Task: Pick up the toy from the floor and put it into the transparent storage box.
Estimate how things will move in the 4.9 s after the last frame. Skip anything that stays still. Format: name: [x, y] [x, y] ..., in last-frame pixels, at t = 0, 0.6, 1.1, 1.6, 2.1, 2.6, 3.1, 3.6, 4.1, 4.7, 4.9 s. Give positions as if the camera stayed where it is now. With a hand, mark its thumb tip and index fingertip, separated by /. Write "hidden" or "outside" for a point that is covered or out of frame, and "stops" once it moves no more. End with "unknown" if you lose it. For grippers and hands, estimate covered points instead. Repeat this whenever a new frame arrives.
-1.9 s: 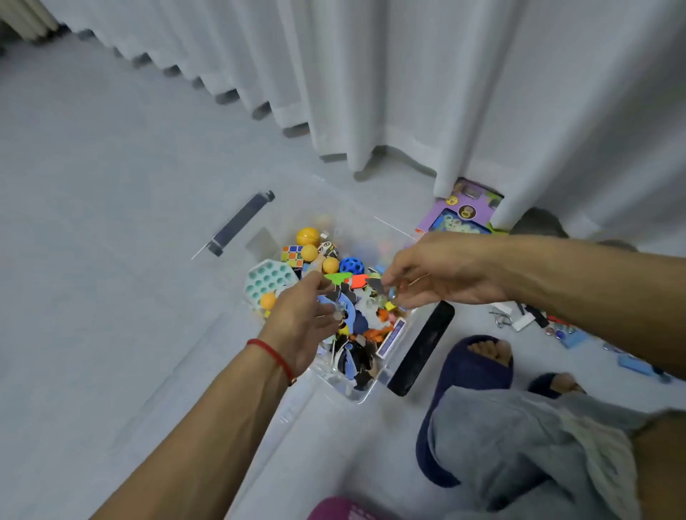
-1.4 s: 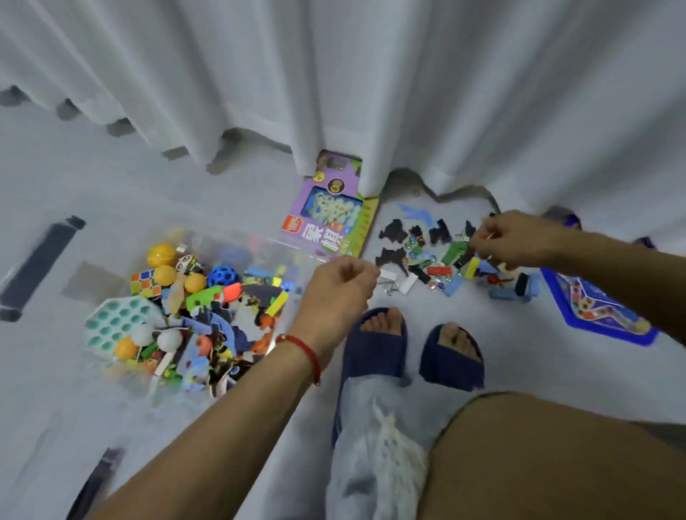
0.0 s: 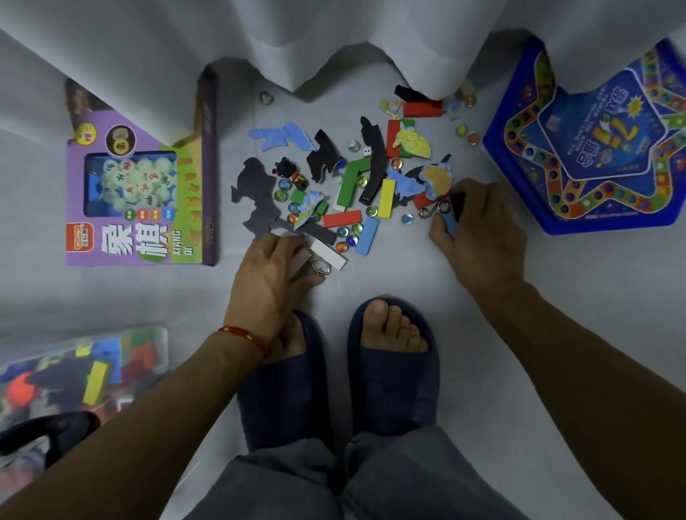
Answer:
blue and black blocks: [452, 213] [502, 211] [476, 213] [452, 221] [468, 265] [376, 304] [398, 319] hidden hidden hidden hidden
white block with metal ring puzzle: [307, 262] [321, 272] [322, 276] [324, 289] [339, 299] [319, 301] [348, 298] outside hidden hidden hidden
left hand: [318, 278]/[302, 243] [303, 317]/[303, 268] [306, 272]/[305, 264] [305, 273]/[315, 286] [322, 301]/[324, 282] [343, 310]/[323, 294] [340, 303]/[344, 272] outside unknown
right hand: [440, 214]/[465, 194] [485, 197]/[478, 190] [458, 201]/[464, 205] [445, 222]/[455, 215] [459, 239]/[458, 245] [344, 267]/[347, 283] [375, 280]/[367, 297] unknown

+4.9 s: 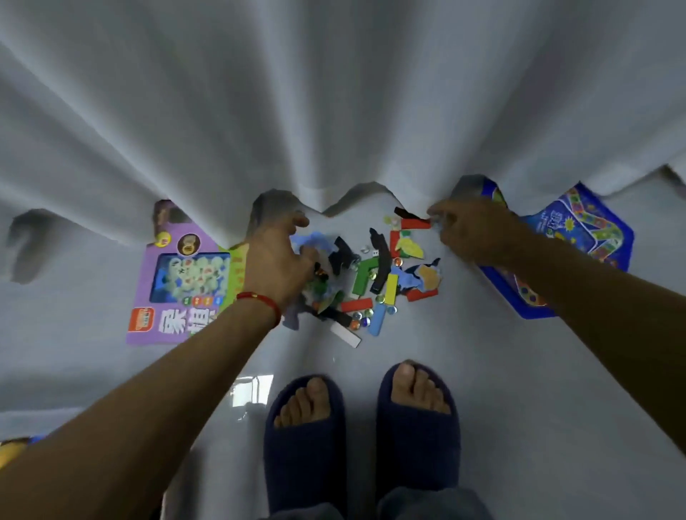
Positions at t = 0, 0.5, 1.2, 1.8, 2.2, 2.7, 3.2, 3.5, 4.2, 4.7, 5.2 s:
white block with marbles: hidden [434, 215] [440, 233] [261, 357] hidden hidden hidden hidden hidden hidden hidden
red block with puzzle piece: [415, 223] [415, 223] [415, 223] [415, 223] [415, 223] [415, 223] [415, 223] [426, 234] [456, 263] [381, 328] [387, 324]
left hand: [305, 243]/[305, 217] [310, 219]/[317, 212] [306, 227]/[318, 220] [127, 389]/[151, 383] outside [244, 368]/[247, 340] [375, 251]/[382, 217] [374, 228]/[391, 206] [383, 254]/[396, 257] [390, 284]/[397, 301] [390, 290]/[410, 300]
right hand: [442, 232]/[431, 213] [428, 225]/[429, 201] [436, 237]/[430, 231] [227, 335]/[212, 347] outside [470, 275]/[471, 268] [421, 245]/[412, 207] [419, 232]/[407, 216] [462, 260]/[458, 246] [446, 340]/[447, 325] [474, 303]/[477, 296]

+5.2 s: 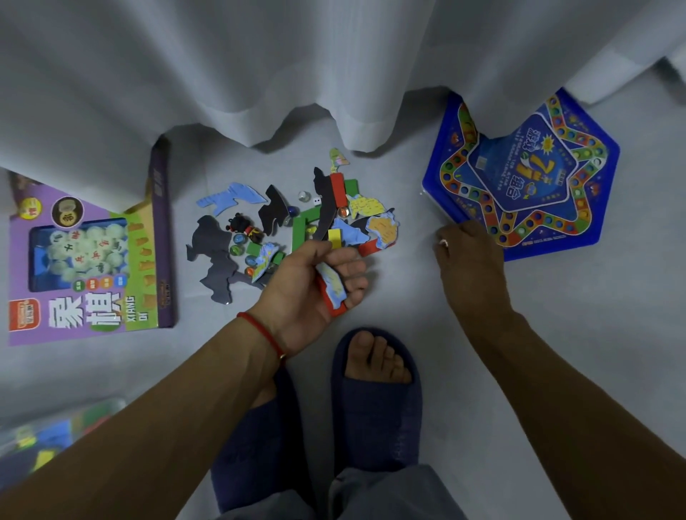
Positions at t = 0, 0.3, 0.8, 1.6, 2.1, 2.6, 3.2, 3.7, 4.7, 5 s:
red block with puzzle piece: [331, 291] [339, 288] [324, 283] [300, 308] outside hidden hidden hidden hidden hidden
red block with animal cutouts: [375, 243] [375, 245] [374, 248] [384, 247] [209, 318] hidden hidden hidden hidden hidden
dark gray puzzle pieces: [213, 258] [213, 258] [213, 258] [213, 258] [213, 258] [213, 258] [213, 258] [217, 253] [223, 244] [210, 246]
black-backed puzzle pieces: [324, 203] [324, 203] [324, 203] [324, 203] [324, 203] [324, 203] [324, 203] [312, 208] [288, 219] [291, 215]
left hand: [332, 248]/[357, 259] [337, 246]/[366, 255] [314, 239]/[344, 250] [280, 254]/[321, 259] outside unknown
right hand: [437, 251]/[441, 242] [352, 245]/[349, 235] [378, 259]/[379, 221] [396, 250]/[399, 240] [200, 304]/[194, 286] unknown

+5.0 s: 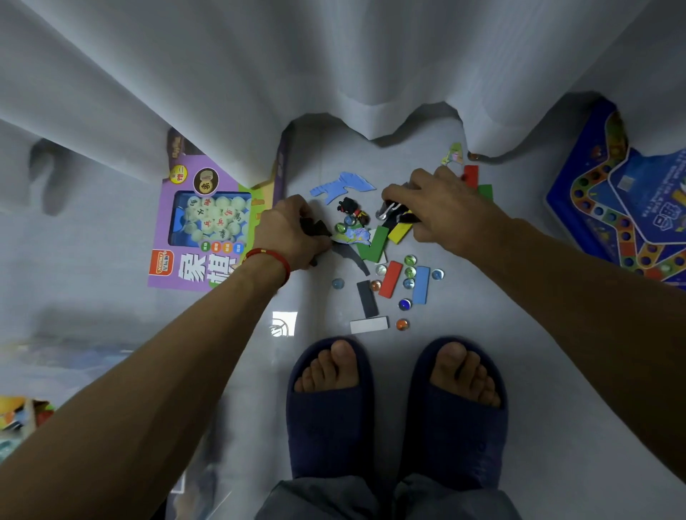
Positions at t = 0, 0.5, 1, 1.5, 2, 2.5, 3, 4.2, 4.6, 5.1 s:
dark gray puzzle pieces: [315, 229] [306, 240] outside hidden hidden hidden hidden hidden hidden hidden
black-backed puzzle pieces: [393, 211] [442, 192] outside hidden hidden hidden hidden hidden hidden hidden
white block: [369, 325] [369, 325] [369, 325] [369, 325] [369, 325] [369, 325] [369, 325] [337, 303] [320, 328] outside
light blue block: [420, 285] [420, 285] [420, 285] [420, 285] [420, 285] [420, 285] [420, 285] [421, 280] [451, 285] outside
left hand: [330, 244]/[310, 223] [308, 240]/[305, 232] outside outside [340, 353]/[348, 320] [276, 317]/[289, 296] [336, 308]/[345, 301] [334, 303]/[350, 313] [322, 293]/[335, 316] outside
right hand: [418, 221]/[396, 194] [435, 200]/[424, 193] outside [303, 338]/[312, 313] [617, 381]/[626, 368] [407, 362]/[396, 345] [402, 331]/[399, 319] [402, 291]/[435, 272] [442, 288]/[463, 311] outside

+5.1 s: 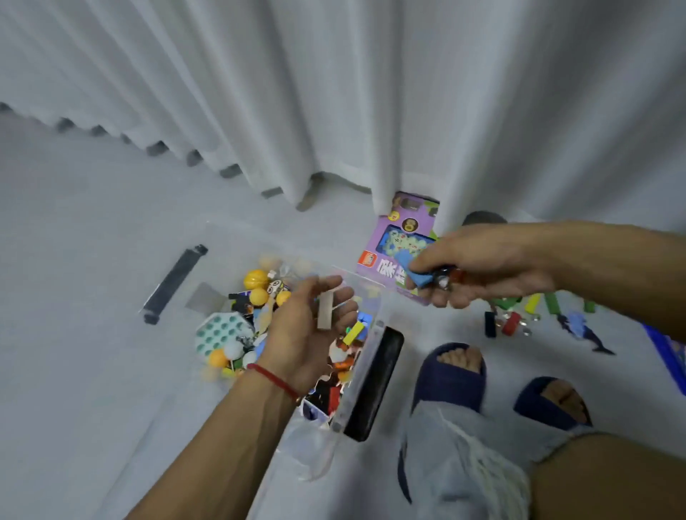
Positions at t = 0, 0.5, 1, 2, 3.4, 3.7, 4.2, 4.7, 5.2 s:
red and green blocks: [591, 280] [591, 280] [591, 280] [591, 280] [566, 279] [639, 286] [567, 277] [452, 263] hidden
green block: [590, 306] [590, 306] [590, 306] [590, 306] [590, 306] [590, 306] [587, 292] [412, 248] hidden
blue puzzle pieces and small figure: [484, 256] [484, 256] [484, 256] [491, 256] [487, 261] [486, 261] [481, 272] [314, 290] hidden
left hand: [322, 276]/[340, 284] [367, 283]/[368, 261] [463, 295]/[474, 278] [477, 260]/[480, 254] [504, 275]/[489, 258] [503, 271]/[492, 261] [495, 266]/[498, 265] [348, 280]/[352, 283] [382, 279]/[374, 250]
right hand: [408, 265]/[409, 285] [470, 254]/[474, 264] [568, 329]/[580, 318] [561, 279]/[561, 274] [557, 278]/[564, 297] [655, 285]/[631, 281] [578, 291]/[593, 298] [414, 264]/[422, 264] [462, 250]/[466, 260]

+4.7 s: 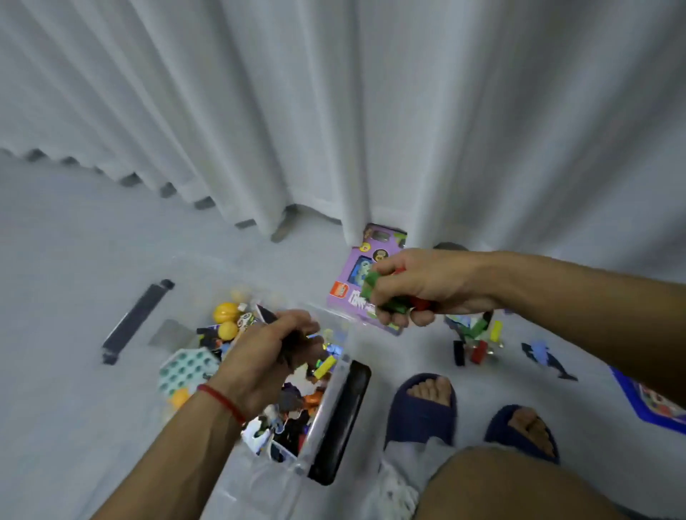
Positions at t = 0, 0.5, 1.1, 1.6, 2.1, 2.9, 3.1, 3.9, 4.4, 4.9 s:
dolphin cutout with blue piece: [547, 358] [547, 358] [532, 352] [535, 355] [501, 300] [519, 301] [543, 313] [310, 355] hidden hidden
dark gray block: [459, 353] [459, 353] [456, 348] [444, 320] [445, 298] [456, 288] [451, 301] hidden hidden hidden
left hand: [311, 317]/[315, 320] [342, 317]/[335, 288] [474, 353]/[459, 336] [444, 322]/[444, 317] [460, 303]/[448, 302] [472, 289]/[470, 291] [463, 288]/[472, 288] [242, 328]/[250, 320] [318, 309]/[329, 296] [450, 340]/[457, 323]
right hand: [371, 303]/[379, 303] [420, 286]/[425, 296] [530, 363]/[533, 339] [531, 359]/[542, 353] [515, 321]/[502, 298] [509, 286]/[502, 288] [545, 297]/[528, 291] [287, 305]/[293, 313] [384, 280]/[384, 287] [507, 354]/[508, 333]

